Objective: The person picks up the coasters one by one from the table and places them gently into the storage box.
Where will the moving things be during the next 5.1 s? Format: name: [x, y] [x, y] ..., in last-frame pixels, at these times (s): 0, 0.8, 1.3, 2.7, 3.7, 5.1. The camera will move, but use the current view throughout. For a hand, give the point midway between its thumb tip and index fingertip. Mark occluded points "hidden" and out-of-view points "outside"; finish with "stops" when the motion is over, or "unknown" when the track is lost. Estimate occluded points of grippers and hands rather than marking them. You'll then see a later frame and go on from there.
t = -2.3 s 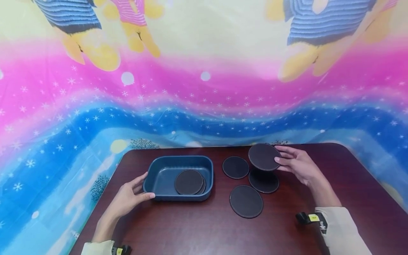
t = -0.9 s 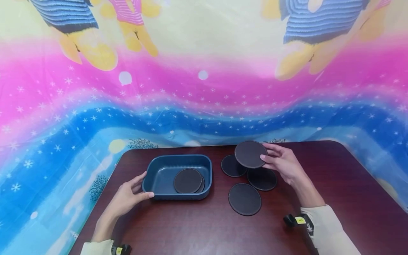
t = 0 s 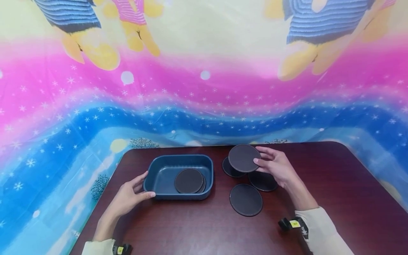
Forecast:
round dark brown coaster: [245, 159] [232, 162] [226, 163] [207, 166] [193, 168] [190, 175]
right hand: [258, 153] [245, 157] [238, 157] [217, 159] [203, 161] [197, 166]

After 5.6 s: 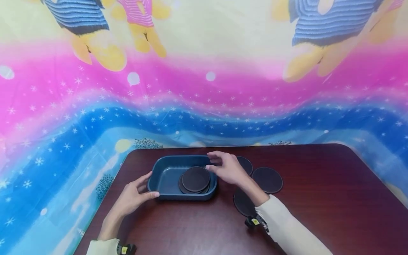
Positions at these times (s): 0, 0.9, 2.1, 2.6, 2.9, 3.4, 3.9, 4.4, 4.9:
round dark brown coaster: [268, 180] [268, 180] [268, 180] [268, 180] [268, 178] [270, 176] [272, 176] [273, 172] [273, 168]
right hand: [208, 161] [253, 160] [273, 167] [271, 173] [271, 175] [276, 170] [280, 169] [282, 165] [285, 161]

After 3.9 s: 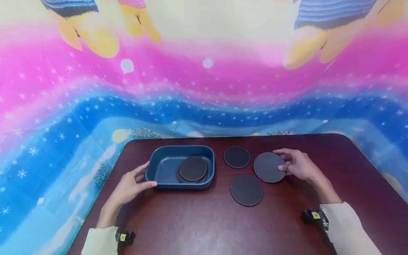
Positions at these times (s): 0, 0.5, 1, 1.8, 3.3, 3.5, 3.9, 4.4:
round dark brown coaster: [270, 167] [270, 163] [270, 158] [270, 156] [258, 154] [254, 154] [249, 154] [243, 154]
right hand: [278, 160] [280, 156] [283, 152] [283, 151] [271, 149] [267, 149] [262, 149] [256, 148]

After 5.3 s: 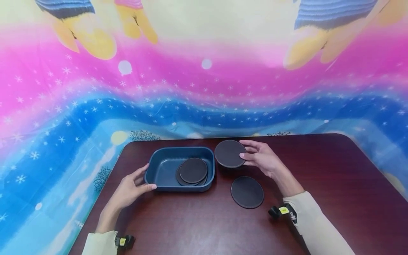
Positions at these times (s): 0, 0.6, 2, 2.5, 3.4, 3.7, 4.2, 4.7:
round dark brown coaster: [230, 154] [223, 155] [211, 158] [208, 159] [200, 161] [197, 161] [194, 163] [192, 166]
right hand: [242, 148] [234, 150] [223, 152] [220, 153] [211, 155] [207, 155] [204, 156] [201, 158]

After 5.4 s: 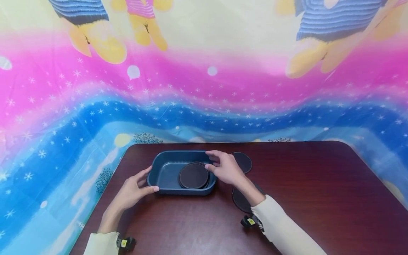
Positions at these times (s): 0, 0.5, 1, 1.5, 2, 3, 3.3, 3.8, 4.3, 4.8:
round dark brown coaster: [242, 199] [242, 199] [242, 199] [242, 199] [242, 199] [250, 185] [246, 172] [241, 161] [239, 159] [235, 157]
right hand: [207, 159] [233, 161] [248, 169] [256, 176] [253, 191] [254, 178] [253, 165] [249, 155] [246, 153] [243, 152]

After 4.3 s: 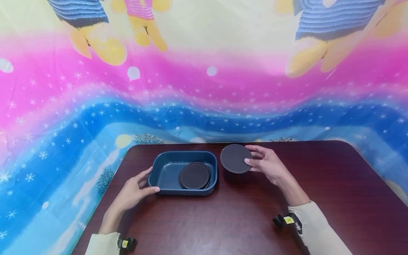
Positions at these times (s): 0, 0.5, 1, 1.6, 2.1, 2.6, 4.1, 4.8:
round dark brown coaster: [237, 159] [233, 158] [228, 157] [220, 157] [214, 157] [210, 159] [201, 164] [198, 166]
right hand: [247, 153] [243, 152] [239, 152] [230, 151] [225, 151] [220, 153] [211, 157] [207, 160]

